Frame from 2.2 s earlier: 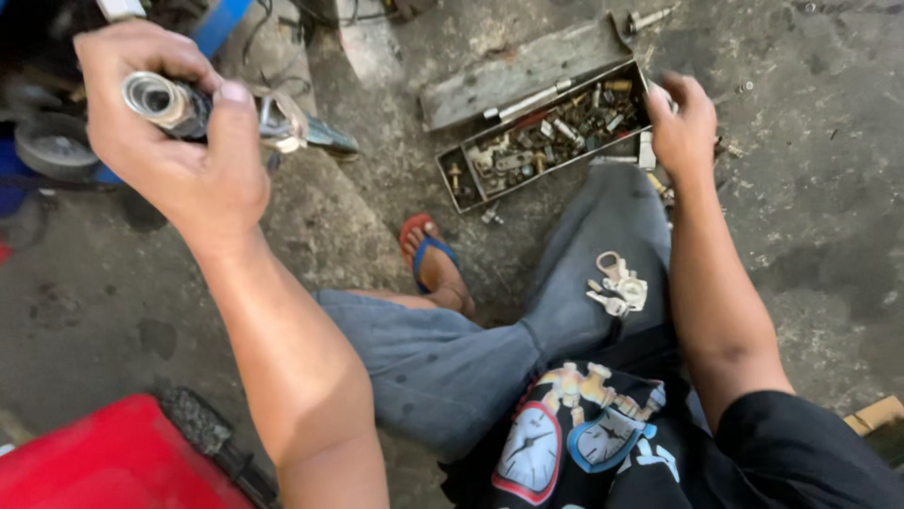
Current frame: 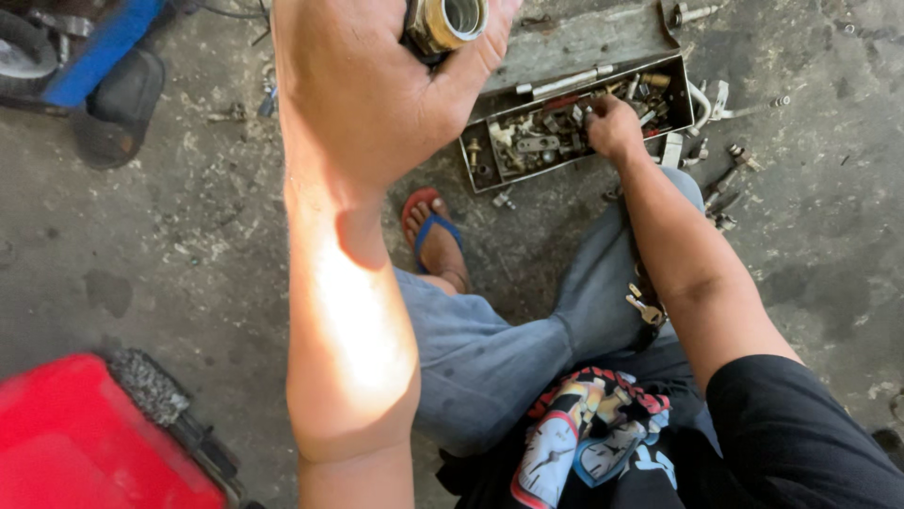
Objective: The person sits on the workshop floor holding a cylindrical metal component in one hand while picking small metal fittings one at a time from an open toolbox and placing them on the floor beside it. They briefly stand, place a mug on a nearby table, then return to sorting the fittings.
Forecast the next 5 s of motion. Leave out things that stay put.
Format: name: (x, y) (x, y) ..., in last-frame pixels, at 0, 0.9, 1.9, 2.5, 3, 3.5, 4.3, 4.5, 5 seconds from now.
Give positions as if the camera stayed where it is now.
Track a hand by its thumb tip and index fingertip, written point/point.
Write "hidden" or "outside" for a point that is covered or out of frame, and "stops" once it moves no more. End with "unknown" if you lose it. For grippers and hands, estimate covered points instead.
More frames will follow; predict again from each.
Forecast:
blue finned coil with metal pipes and threaded connector: (445, 23) outside (371, 12) (422, 12) (468, 7) outside outside outside outside
left hand: (496, 14)/outside outside outside (478, 2)/(440, 4) outside/(477, 6) outside outside outside outside
right hand: (577, 109)/(580, 93) (609, 99)/(600, 89) (655, 71)/(643, 72) (679, 74)/(663, 69) (715, 82)/(688, 73) (715, 83)/(703, 80) (563, 126)/(561, 115) (624, 87)/(629, 79) (569, 133)/(595, 112)

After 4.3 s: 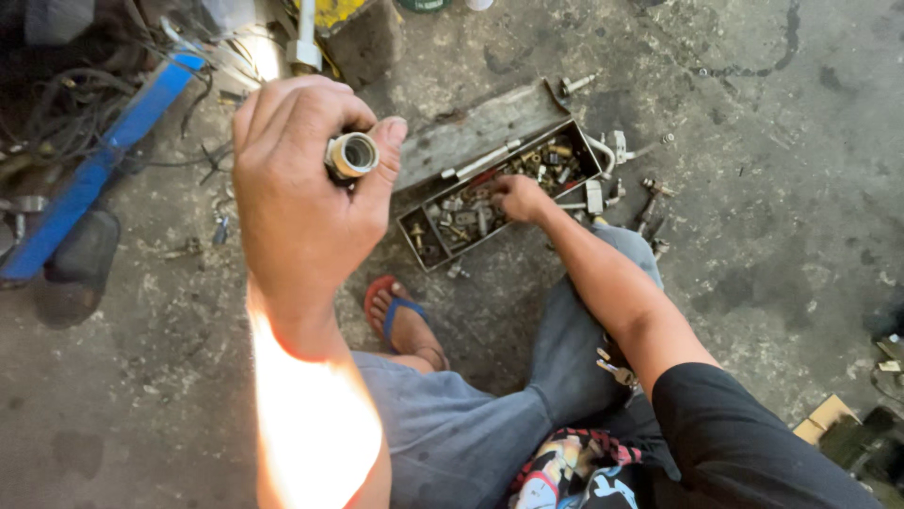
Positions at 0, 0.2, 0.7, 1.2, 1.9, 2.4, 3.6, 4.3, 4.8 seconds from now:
blue finned coil with metal pipes and threaded connector: (352, 156) (381, 159) (363, 144) (351, 173) (313, 174) (360, 197) (347, 246) (319, 249) (308, 250)
left hand: (400, 128)/(365, 135) (418, 132)/(386, 139) (409, 118)/(379, 121) (397, 136)/(369, 139) (360, 154)/(337, 149) (351, 200)/(332, 192) (305, 271)/(302, 274) (274, 285)/(264, 287) (275, 303)/(257, 306)
right hand: (491, 198)/(487, 187) (534, 154)/(537, 146) (498, 200)/(517, 178) (483, 201)/(512, 152) (528, 202)/(545, 180) (634, 181)/(639, 168) (640, 271)/(643, 241) (610, 293)/(617, 282) (590, 292)/(596, 286)

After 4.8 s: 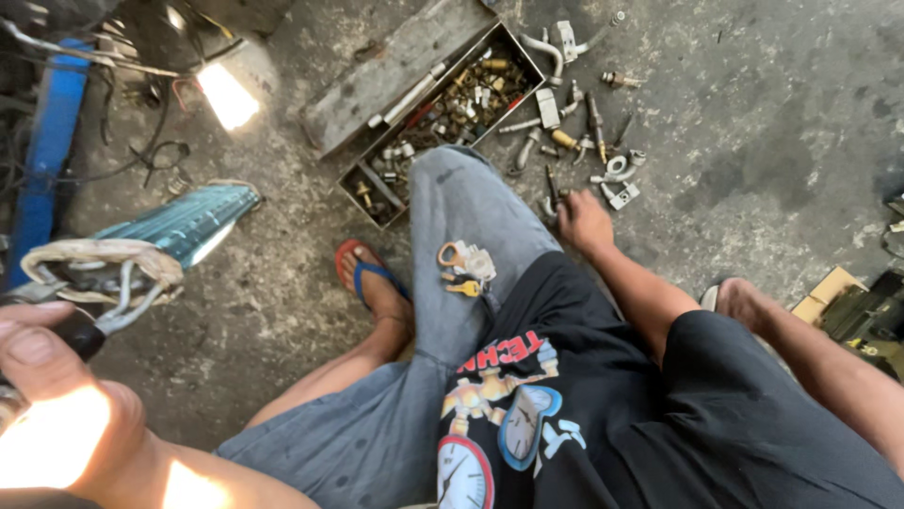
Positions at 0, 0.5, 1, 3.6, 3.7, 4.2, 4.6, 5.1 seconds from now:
blue finned coil with metal pipes and threaded connector: (127, 262) (129, 271) (104, 272) hidden (163, 266) (141, 269) (81, 285) (35, 273)
short dark metal fitting: hidden hidden hidden (649, 212) (647, 208) (657, 129) stops
left hand: (91, 327)/(89, 329) (101, 301)/(85, 307) (49, 315)/(25, 317) unknown
right hand: (555, 203)/(561, 195) (556, 134)/(560, 134) (559, 129)/(559, 126) (651, 192)/(657, 201) (648, 188)/(657, 196) (638, 162)/(636, 159) (562, 95)/(558, 93) (485, 73)/(484, 48)

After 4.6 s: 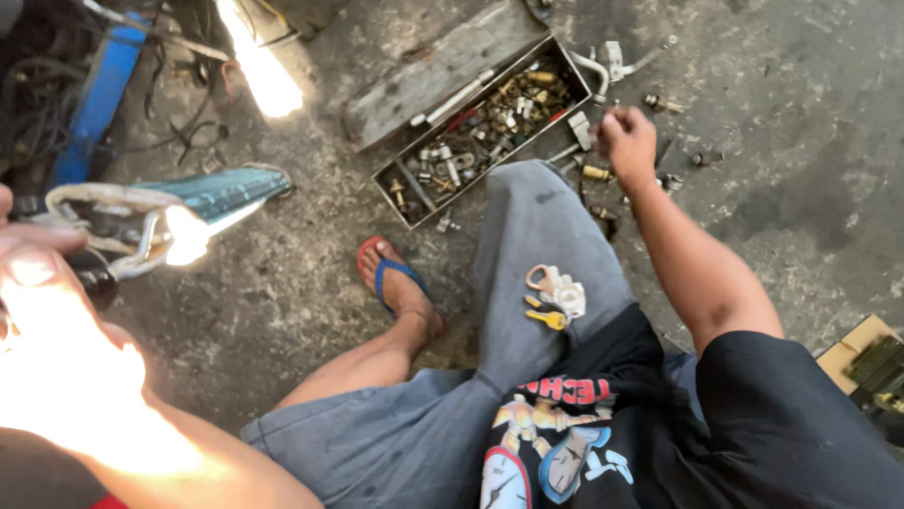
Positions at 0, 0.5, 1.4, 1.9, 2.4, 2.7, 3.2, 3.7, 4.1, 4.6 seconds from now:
blue finned coil with metal pipes and threaded connector: (148, 223) (110, 201) (57, 160) (78, 148) (59, 174) (9, 214) outside (30, 214) (29, 216) outside
left hand: (122, 261)/(91, 256) (135, 193)/(99, 192) (135, 114)/(77, 109) (130, 114)/(84, 121) (90, 138)/(56, 155) (45, 164)/(14, 177) (24, 176)/outside (65, 175)/(42, 185) (65, 171)/(45, 183) outside
right hand: (606, 112)/(601, 110) (530, 84)/(531, 61) (556, 31)/(550, 25) (484, 142)/(485, 127) (449, 157)/(439, 139) (451, 155)/(442, 138) (450, 151)/(448, 129) (470, 90)/(494, 85) (467, 88)/(490, 88) (387, 129)/(419, 109)

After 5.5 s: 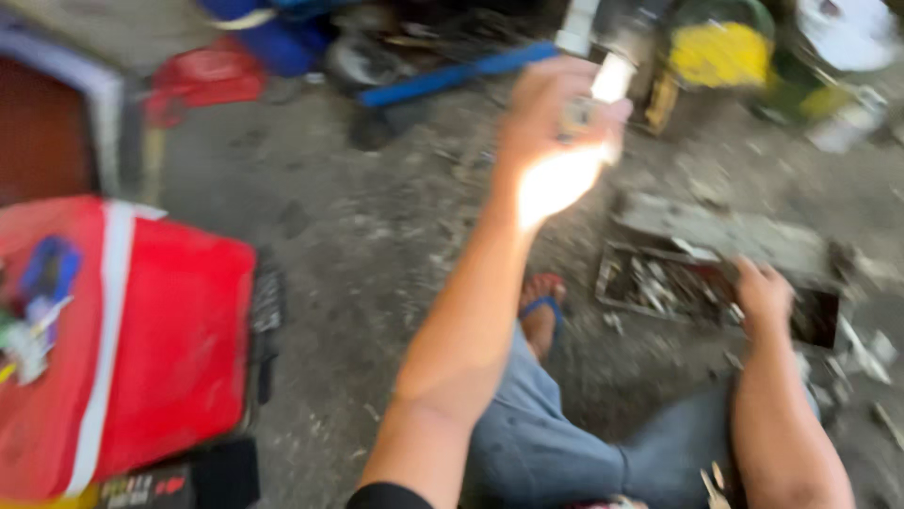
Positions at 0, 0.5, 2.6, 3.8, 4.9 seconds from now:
blue finned coil with metal pipes and threaded connector: (582, 113) (616, 75) hidden (584, 123) (616, 147)
left hand: (619, 106)/(595, 91) (646, 83)/(622, 59) unknown
right hand: (736, 250)/(742, 261) (659, 245)/(672, 250) (685, 289)/(690, 288) (810, 303)/(803, 302) (803, 287)/(789, 288)

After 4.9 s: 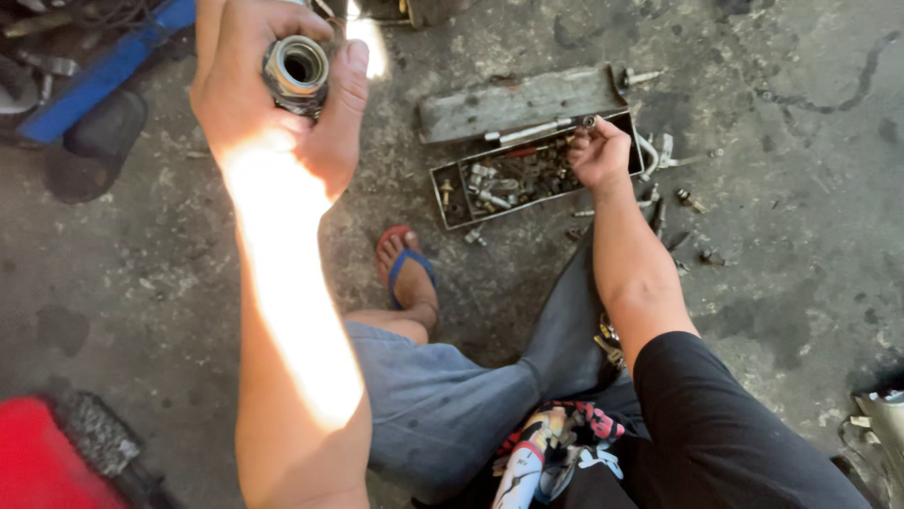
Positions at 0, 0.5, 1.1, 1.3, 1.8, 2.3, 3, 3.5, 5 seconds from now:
blue finned coil with metal pipes and threaded connector: (297, 75) (314, 73) (304, 75) (297, 81) (297, 86) (299, 66) (306, 130) (247, 71) (236, 43)
left hand: (345, 57)/(314, 52) (370, 49)/(325, 58) (345, 67)/(317, 65) (343, 72)/(314, 65) (346, 78)/(317, 62) (341, 72)/(308, 28) (299, 103)/(246, 65) (299, 39)/(263, 3) outside
right hand: (595, 109)/(586, 115) (610, 107)/(599, 109) (571, 126)/(561, 127) (565, 137)/(558, 144) (589, 130)/(582, 131) (598, 123)/(591, 126) (512, 132)/(506, 138) (511, 161)/(506, 165) (553, 176)/(568, 185)

